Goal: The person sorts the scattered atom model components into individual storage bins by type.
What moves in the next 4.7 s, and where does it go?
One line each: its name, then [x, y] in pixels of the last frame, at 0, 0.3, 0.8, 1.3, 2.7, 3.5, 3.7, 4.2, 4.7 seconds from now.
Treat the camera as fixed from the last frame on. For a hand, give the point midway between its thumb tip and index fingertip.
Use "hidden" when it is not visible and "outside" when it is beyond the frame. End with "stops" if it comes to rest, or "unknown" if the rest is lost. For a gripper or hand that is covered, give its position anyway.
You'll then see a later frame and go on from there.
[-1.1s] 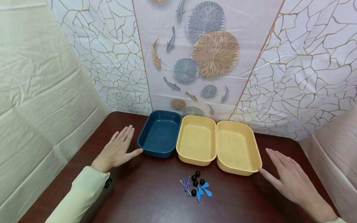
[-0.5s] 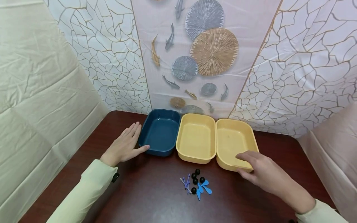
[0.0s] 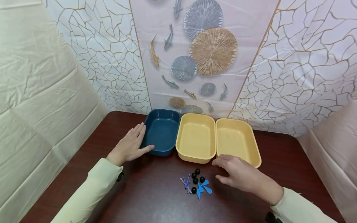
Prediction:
black atom ball: [202, 180] [202, 180] [201, 179] [201, 178] [201, 166] [188, 143] [184, 139] [170, 138] [162, 139]
right hand: [217, 170] [210, 174] [205, 178] [204, 179] [208, 167] [194, 144] [189, 141] [176, 139] [168, 141]

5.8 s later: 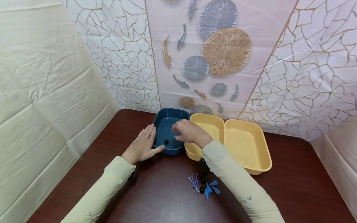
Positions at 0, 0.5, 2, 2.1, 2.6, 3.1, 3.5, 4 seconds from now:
black atom ball: [202, 190] [202, 190] [203, 189] [203, 189] [203, 190] [204, 183] [205, 174] [202, 159]
right hand: [177, 135] [192, 141] [206, 189] [206, 189] [206, 191] [206, 184] [208, 175] [205, 160]

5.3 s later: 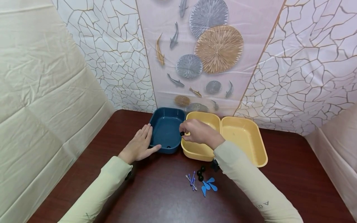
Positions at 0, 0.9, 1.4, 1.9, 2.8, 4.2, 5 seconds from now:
black atom ball: [182, 133] [167, 135] [167, 142] stops
right hand: [185, 136] [170, 136] [170, 135] [183, 138] [203, 166] [203, 180] [203, 172]

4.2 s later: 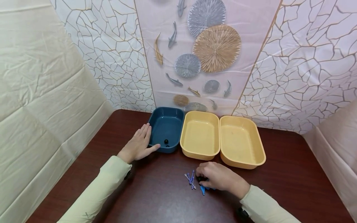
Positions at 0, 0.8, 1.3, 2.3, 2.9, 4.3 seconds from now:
black atom ball: [200, 178] [198, 170] [195, 154] [183, 129] [175, 128] [153, 139]
right hand: [202, 179] [201, 171] [199, 156] [187, 131] [178, 130] [177, 129]

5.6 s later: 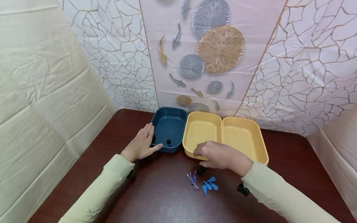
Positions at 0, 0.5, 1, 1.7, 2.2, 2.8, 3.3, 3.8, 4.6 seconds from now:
black atom ball: [204, 168] [204, 168] [204, 169] [208, 171] [210, 167] [202, 151] [193, 141] [186, 135] [171, 132]
right hand: [201, 160] [207, 167] [208, 170] [211, 172] [213, 169] [204, 153] [195, 144] [187, 138] [173, 133]

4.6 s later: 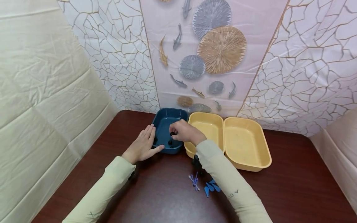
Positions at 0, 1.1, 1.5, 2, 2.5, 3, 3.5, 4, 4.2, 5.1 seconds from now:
black atom ball: [172, 134] [181, 127] stops
black atom ball: [202, 173] [202, 173] [202, 173] [202, 173] [202, 173] [203, 174] [202, 173] [200, 165] [197, 163] [182, 139]
right hand: [174, 134] [188, 134] [199, 143] [208, 158] [207, 170] [205, 174] [204, 174] [201, 167] [200, 164] [185, 141]

